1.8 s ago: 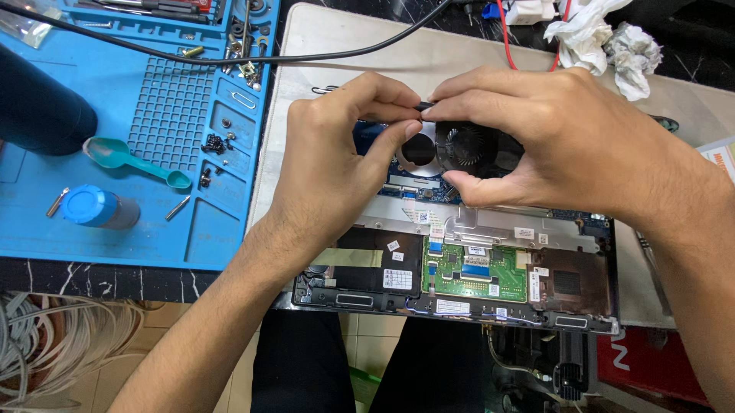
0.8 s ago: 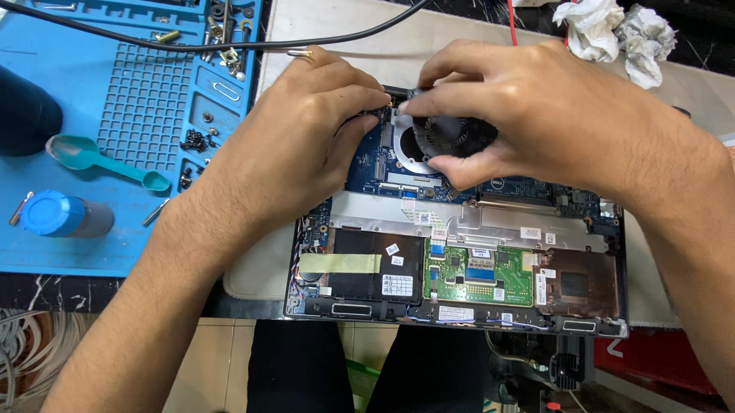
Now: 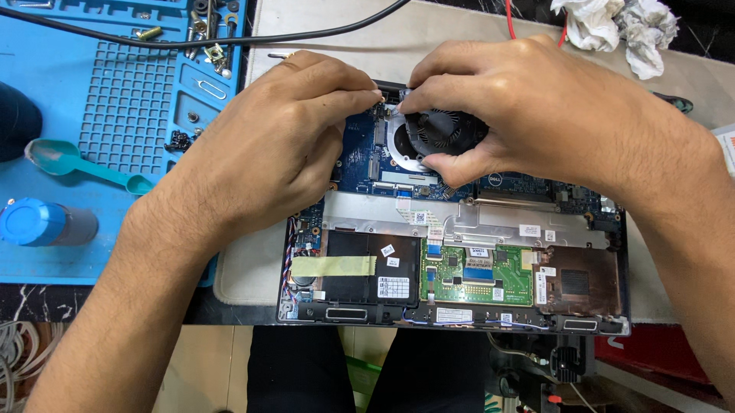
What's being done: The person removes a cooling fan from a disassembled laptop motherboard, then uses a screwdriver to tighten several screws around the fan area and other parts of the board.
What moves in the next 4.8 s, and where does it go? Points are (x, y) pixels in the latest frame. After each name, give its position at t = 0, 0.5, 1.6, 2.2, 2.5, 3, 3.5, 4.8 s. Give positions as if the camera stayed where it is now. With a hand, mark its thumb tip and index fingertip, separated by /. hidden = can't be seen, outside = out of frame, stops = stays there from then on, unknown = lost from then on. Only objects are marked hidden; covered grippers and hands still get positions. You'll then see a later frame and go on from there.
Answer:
left hand: (330, 128)/(378, 97) (329, 138)/(381, 103) (322, 139)/(376, 97) (322, 139)/(378, 97) (328, 142)/(390, 100) (332, 142)/(398, 106) (331, 133)/(389, 113) (308, 135)/(373, 102)

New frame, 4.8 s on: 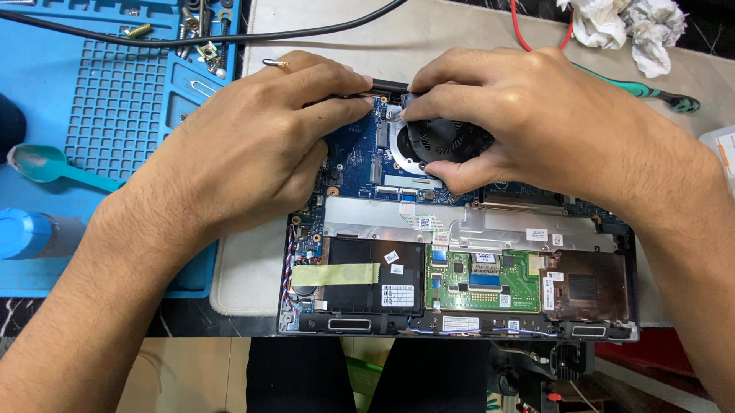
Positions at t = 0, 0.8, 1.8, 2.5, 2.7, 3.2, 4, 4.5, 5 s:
left hand: (305, 137)/(372, 103) (340, 126)/(377, 101) (360, 99)/(383, 104) (357, 98)/(378, 107) (359, 94)/(372, 107) (381, 92)/(383, 107) (365, 96)/(382, 100) (365, 97)/(380, 99) (372, 97)/(381, 103)

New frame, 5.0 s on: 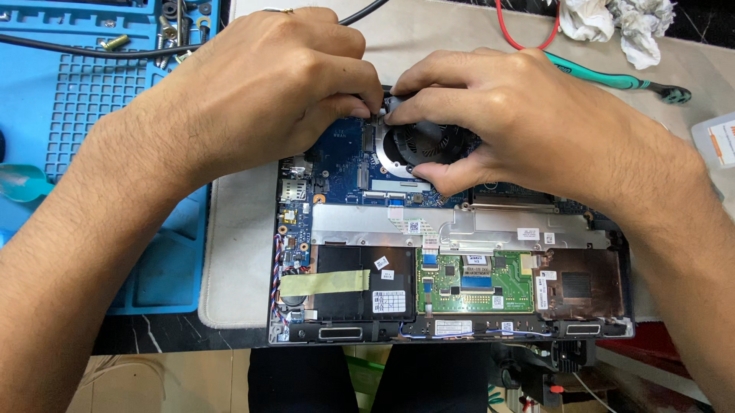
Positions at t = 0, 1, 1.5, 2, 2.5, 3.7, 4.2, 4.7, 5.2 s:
left hand: (355, 101)/(364, 107) (359, 100)/(369, 110) (364, 103)/(366, 109) (369, 105)/(367, 109) (371, 99)/(367, 110) (362, 113)/(373, 111) (372, 117)/(375, 110) (369, 117)/(371, 121) (373, 115)/(368, 128)

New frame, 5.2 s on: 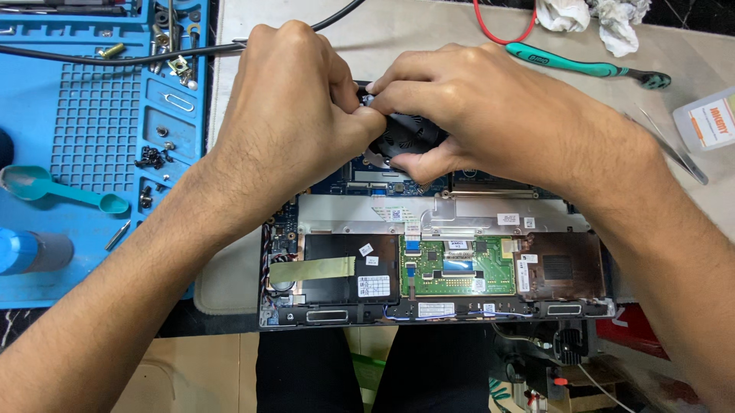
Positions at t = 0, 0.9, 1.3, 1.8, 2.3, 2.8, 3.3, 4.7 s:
left hand: (352, 111)/(348, 124) (352, 105)/(355, 110) (344, 91)/(351, 99) (332, 91)/(346, 106) (304, 74)/(340, 56) (275, 171)/(297, 146) (337, 165)/(328, 130) (353, 135)/(345, 110)
right hand: (400, 158)/(383, 111) (395, 161)/(375, 121) (398, 167)/(372, 120) (396, 163)/(371, 114) (399, 159)/(373, 117) (400, 158)/(373, 113) stops

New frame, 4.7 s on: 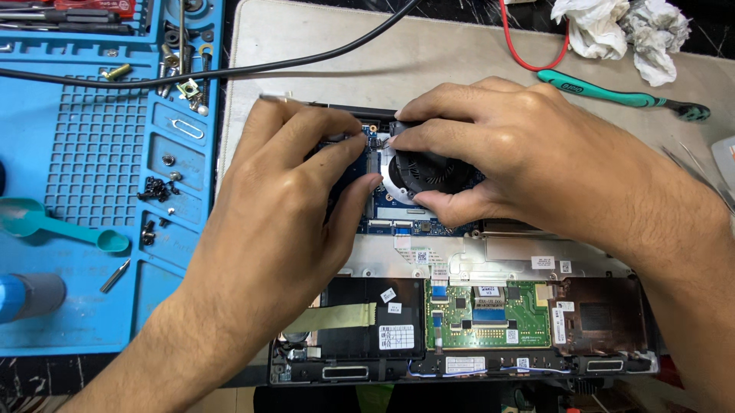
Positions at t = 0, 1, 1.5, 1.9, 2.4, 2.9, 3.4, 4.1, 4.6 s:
black laptop cooling fan with heatsink: (434, 170) (431, 174) (432, 175) (431, 176) (431, 171) (433, 169) (435, 162) (432, 154) (429, 147)
left hand: (375, 171)/(367, 143) (353, 144)/(370, 147) (360, 140)/(369, 151) (358, 138)/(370, 153) (337, 117)/(365, 123) (360, 131)/(376, 138) (347, 130)/(374, 131) (423, 210)/(431, 123) (449, 200)/(446, 116)
right hand: (423, 197)/(398, 143) (418, 198)/(402, 146) (415, 195)/(399, 149) (419, 198)/(415, 155) (420, 197)/(392, 143) (421, 202)/(402, 146) (428, 207)/(420, 143) (419, 202)/(434, 124) (407, 185)/(448, 123)

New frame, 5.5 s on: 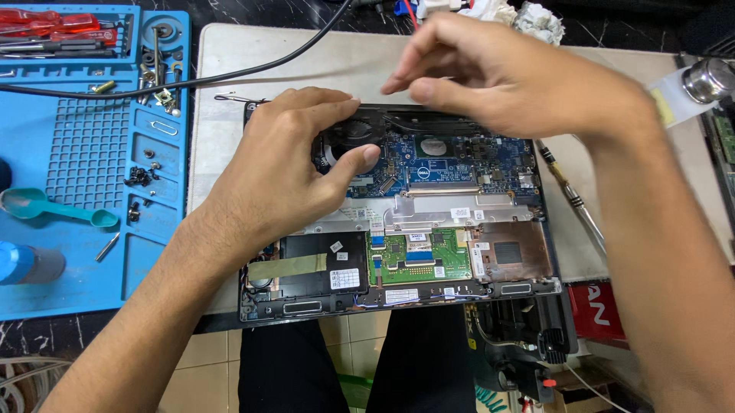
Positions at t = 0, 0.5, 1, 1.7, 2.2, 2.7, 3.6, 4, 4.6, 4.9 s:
left hand: (374, 154)/(360, 104) (374, 153)/(357, 103) (374, 170)/(367, 92) (365, 178)/(367, 89) (355, 176)/(332, 100) (344, 182)/(325, 140) (373, 169)/(377, 124) (372, 166)/(374, 122) (371, 166)/(374, 125) (377, 163)/(373, 127)
right hand: (415, 95)/(397, 83) (478, 141)/(460, 116) (477, 150)/(465, 117) (470, 155)/(461, 125) (469, 155)/(462, 123) (466, 156)/(459, 123) (463, 159)/(457, 139) (462, 158)/(460, 141) (466, 157)/(457, 133) (471, 158)/(456, 139)

